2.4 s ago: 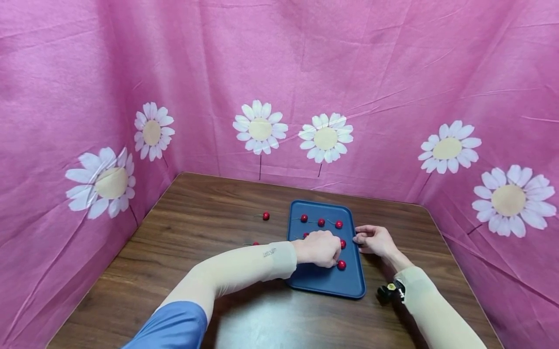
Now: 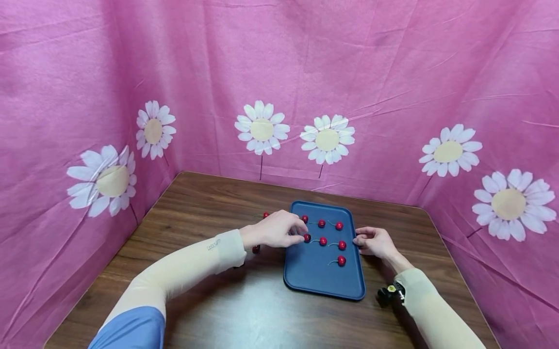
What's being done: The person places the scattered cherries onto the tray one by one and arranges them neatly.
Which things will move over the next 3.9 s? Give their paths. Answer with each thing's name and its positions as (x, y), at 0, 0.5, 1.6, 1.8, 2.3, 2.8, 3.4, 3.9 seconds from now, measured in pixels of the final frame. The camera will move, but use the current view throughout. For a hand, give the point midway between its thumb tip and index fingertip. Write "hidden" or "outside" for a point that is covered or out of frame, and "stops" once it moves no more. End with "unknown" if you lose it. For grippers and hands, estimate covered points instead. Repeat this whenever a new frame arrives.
red cherry: (256, 249) (256, 249) (256, 249) (256, 249) (256, 248) (258, 247) (273, 239) (299, 240)
left hand: (311, 239) (287, 234) (257, 249) (257, 249) (258, 251) (258, 250) (273, 243) (298, 243)

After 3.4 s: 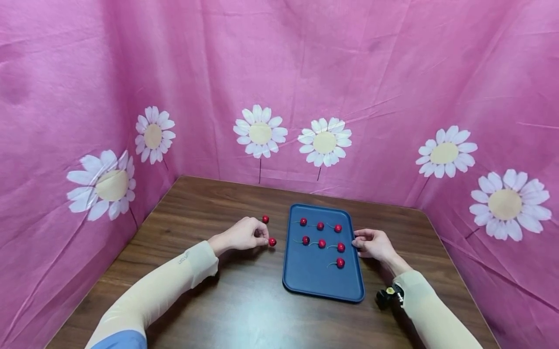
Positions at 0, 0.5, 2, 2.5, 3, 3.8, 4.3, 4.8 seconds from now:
red cherry: (272, 241) (298, 242) (324, 261) stops
left hand: (272, 245) (297, 245) (325, 264) (324, 263) (320, 248) (284, 224) (270, 221) (267, 222)

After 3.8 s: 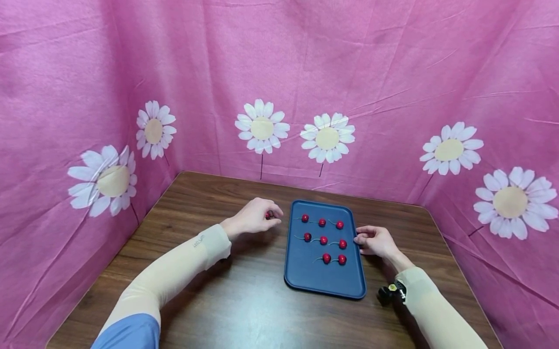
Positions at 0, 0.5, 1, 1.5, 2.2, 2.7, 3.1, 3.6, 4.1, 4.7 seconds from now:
red cherry: (268, 214) (268, 214) (268, 214) (266, 214) (268, 214) (283, 222) (299, 232) (306, 249) (306, 254) (308, 258)
left hand: (286, 221) (271, 218) (268, 218) (268, 217) (268, 216) (284, 224) (300, 235) (308, 252) (308, 258) (310, 260)

